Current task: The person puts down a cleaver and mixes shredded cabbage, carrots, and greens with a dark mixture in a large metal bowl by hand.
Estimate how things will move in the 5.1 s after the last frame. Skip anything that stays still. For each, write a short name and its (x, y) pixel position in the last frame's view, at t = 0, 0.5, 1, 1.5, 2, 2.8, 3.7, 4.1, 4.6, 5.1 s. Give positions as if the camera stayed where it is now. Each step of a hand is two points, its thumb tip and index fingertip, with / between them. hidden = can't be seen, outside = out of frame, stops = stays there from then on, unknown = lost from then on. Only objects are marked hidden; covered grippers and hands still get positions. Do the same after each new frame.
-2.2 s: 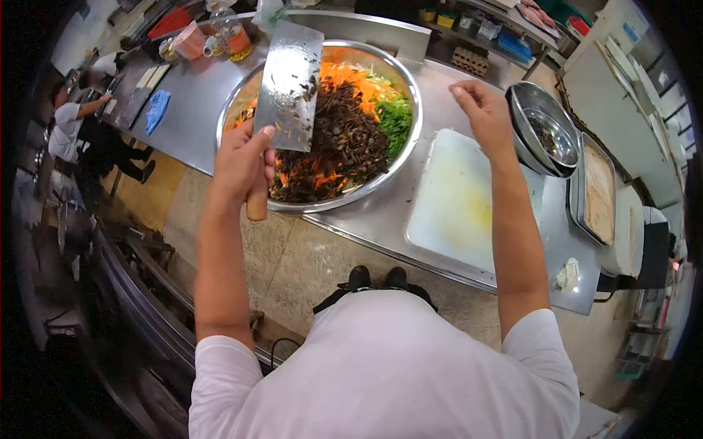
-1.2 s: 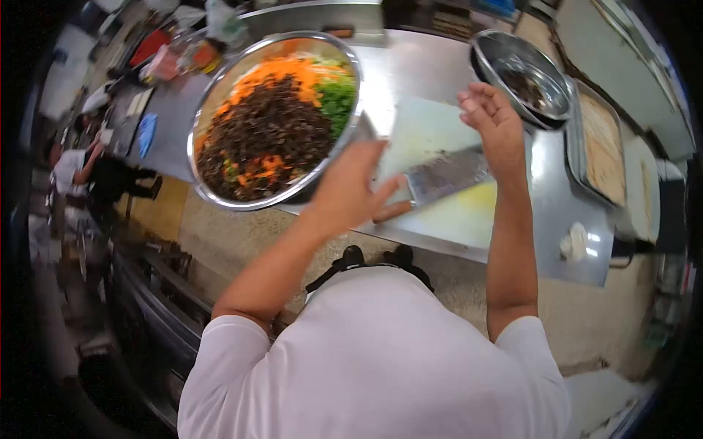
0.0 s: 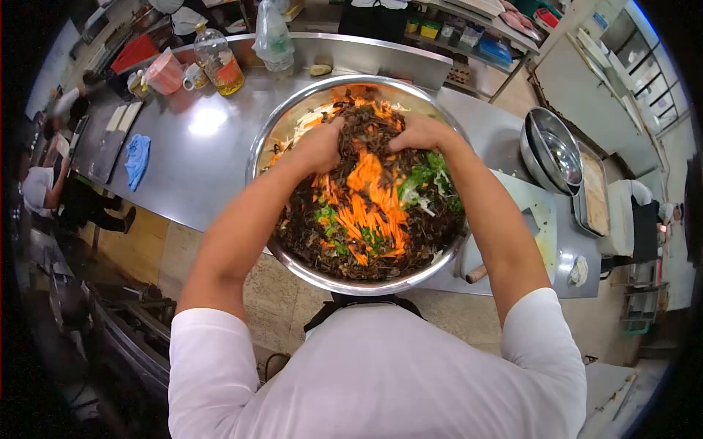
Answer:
shredded vegetable mixture: (366, 165) (363, 178) (376, 157) (367, 174) (378, 176) (371, 172) (372, 173) (377, 166) (362, 185) (376, 169)
left hand: (333, 155)/(337, 123) (341, 225)/(348, 152) (344, 174)/(344, 124) (330, 185)/(343, 139) (329, 199)/(359, 132) (322, 198)/(339, 136) (327, 197)/(338, 138) (351, 172)/(353, 139) (322, 222)/(329, 181) (353, 206)/(343, 137)
right hand: (392, 147)/(391, 125) (389, 131)/(390, 125) (401, 135)/(391, 108) (393, 186)/(399, 146) (416, 189)/(433, 150) (421, 157)/(425, 139) (401, 189)/(406, 148) (412, 178)/(423, 165) (405, 216)/(412, 165) (408, 154)/(395, 108)

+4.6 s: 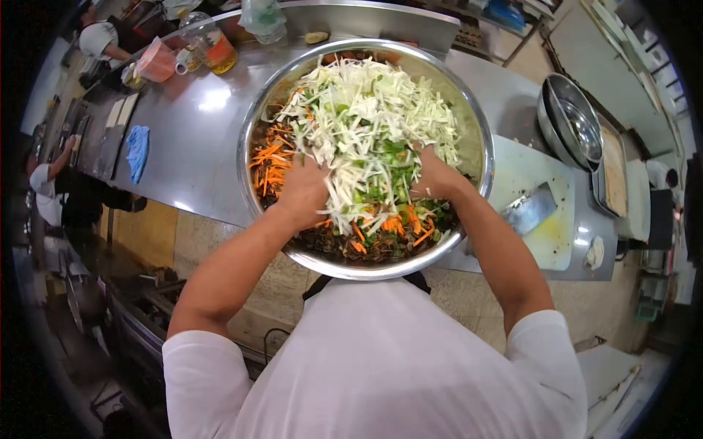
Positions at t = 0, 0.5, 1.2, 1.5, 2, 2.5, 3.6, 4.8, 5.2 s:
shredded vegetable mixture: (362, 159) (373, 144) (378, 140) (354, 153) (338, 148) (365, 155) (372, 142) (352, 139) (359, 151)
left hand: (320, 201)/(325, 157) (348, 186)/(333, 111) (353, 167)/(343, 117) (329, 162)/(312, 125) (301, 155)/(302, 119) (360, 123)/(361, 83) (326, 137)/(341, 96) (313, 201)/(321, 132) (305, 172)/(321, 140)
right hand: (411, 191)/(418, 135) (408, 126)/(392, 74) (421, 147)/(426, 116) (380, 196)/(385, 121) (389, 185)/(372, 109) (398, 196)/(407, 137) (414, 115)/(409, 98) (353, 72)/(366, 57) (360, 86)/(365, 78)

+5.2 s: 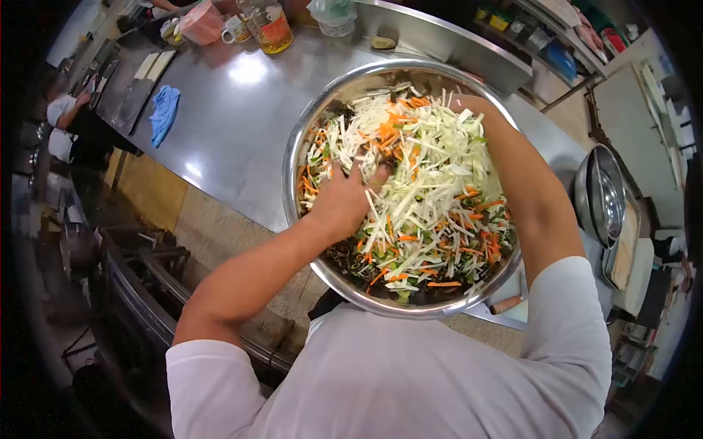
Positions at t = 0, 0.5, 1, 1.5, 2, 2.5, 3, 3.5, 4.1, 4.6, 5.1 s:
shredded vegetable mixture: (412, 184) (413, 176) (418, 176) (424, 191) (434, 193) (425, 199) (426, 189) (420, 190) (422, 183) (420, 186) (416, 184)
left hand: (356, 197)/(381, 166) (381, 144)/(384, 96) (396, 126)/(392, 107) (351, 233)/(380, 152) (406, 200)/(438, 126) (371, 200)/(412, 142) (384, 175)/(422, 120) (368, 201)/(398, 132) (374, 178)/(397, 117) (417, 181)/(443, 126) (371, 173)/(410, 124)
right hand: (427, 114)/(430, 104) (438, 212)/(447, 152) (441, 202)/(458, 141) (486, 168)/(489, 173) (473, 164)/(482, 141) (467, 226)/(481, 209) (461, 189)/(476, 174) (483, 190)/(483, 204) (483, 177)/(477, 173) (448, 161)/(455, 136) (447, 207)/(454, 189)

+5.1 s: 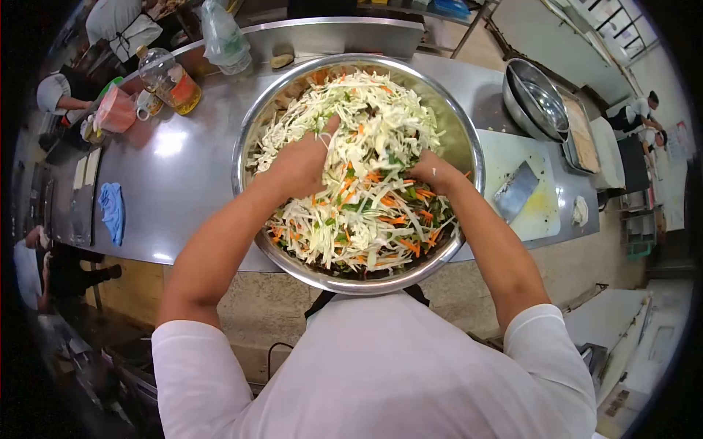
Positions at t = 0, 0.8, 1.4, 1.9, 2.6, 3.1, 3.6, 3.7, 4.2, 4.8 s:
shredded vegetable mixture: (360, 167) (366, 163) (364, 172) (370, 178) (364, 176) (371, 164) (367, 180) (366, 178) (387, 164) (358, 175)
left hand: (316, 176)/(331, 117) (359, 133)/(345, 116) (329, 173)/(341, 126) (340, 238)/(332, 174) (324, 191)/(278, 197) (345, 152)/(300, 133) (336, 208)/(326, 216) (332, 204)/(320, 210) (387, 149)/(342, 132) (333, 116)/(310, 81)
right hand: (397, 174)/(396, 157) (402, 127)/(400, 114) (419, 149)/(420, 142) (408, 196)/(401, 139) (407, 189)/(390, 138) (398, 165)/(366, 95) (414, 213)/(387, 140) (411, 204)/(384, 144) (416, 157)/(388, 103) (420, 232)/(433, 170)

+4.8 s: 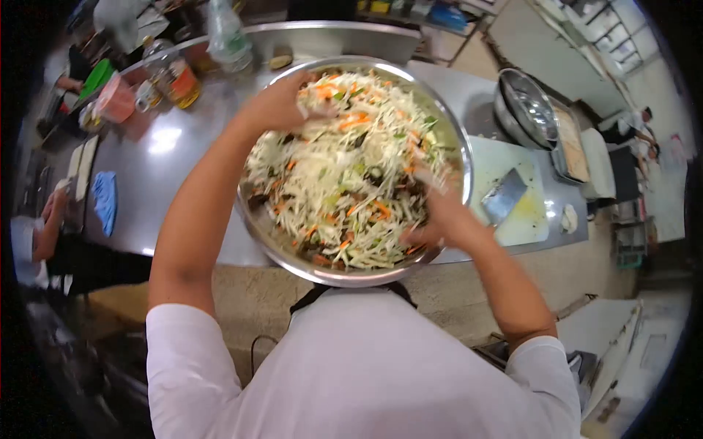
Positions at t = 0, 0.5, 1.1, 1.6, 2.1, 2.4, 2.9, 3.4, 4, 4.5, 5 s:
shredded vegetable mixture: (349, 170) (361, 163) (355, 167) (355, 159) (361, 157) (349, 164) (356, 160) (358, 155) (347, 159) (363, 156) (356, 160)
left hand: (329, 113)/(308, 80) (338, 160)/(341, 123) (314, 195)/(304, 126) (305, 167)/(311, 132) (306, 165)/(308, 113) (291, 174)/(288, 165) (296, 150)/(294, 130) (347, 161)/(331, 112) (301, 173)/(297, 122) (317, 154)/(322, 95) (339, 105)/(352, 56)
right hand: (408, 228)/(422, 168) (398, 187)/(396, 168) (412, 149)/(418, 159) (403, 145)/(399, 132) (422, 142)/(424, 148) (397, 137)/(394, 147) (410, 133)/(404, 134) (386, 97)/(386, 97) (395, 128)/(385, 137) (391, 107)/(394, 116) (388, 228)/(417, 174)

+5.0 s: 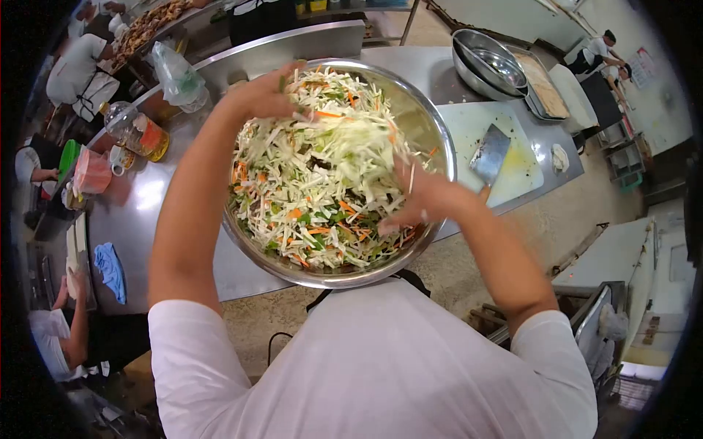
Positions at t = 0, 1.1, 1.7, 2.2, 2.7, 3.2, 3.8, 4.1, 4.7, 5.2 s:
shredded vegetable mixture: (335, 162) (339, 167) (348, 148) (338, 164) (357, 166) (332, 168) (341, 156) (331, 159) (334, 155) (333, 161)
left hand: (303, 115)/(302, 64) (303, 222)/(283, 170) (318, 160)/(280, 120) (304, 184)/(291, 184) (341, 108)/(326, 107) (279, 146)/(256, 140) (325, 133)/(308, 108) (319, 111)/(313, 91) (327, 137)/(312, 115) (317, 109)/(307, 109)
right hand: (384, 219)/(398, 159) (354, 105)/(358, 82) (366, 102)/(333, 76) (360, 162)/(334, 133) (339, 146)/(318, 87) (367, 169)/(370, 127) (389, 140)/(372, 102) (329, 151)/(332, 106) (354, 148)/(361, 102) (353, 171)/(362, 117)

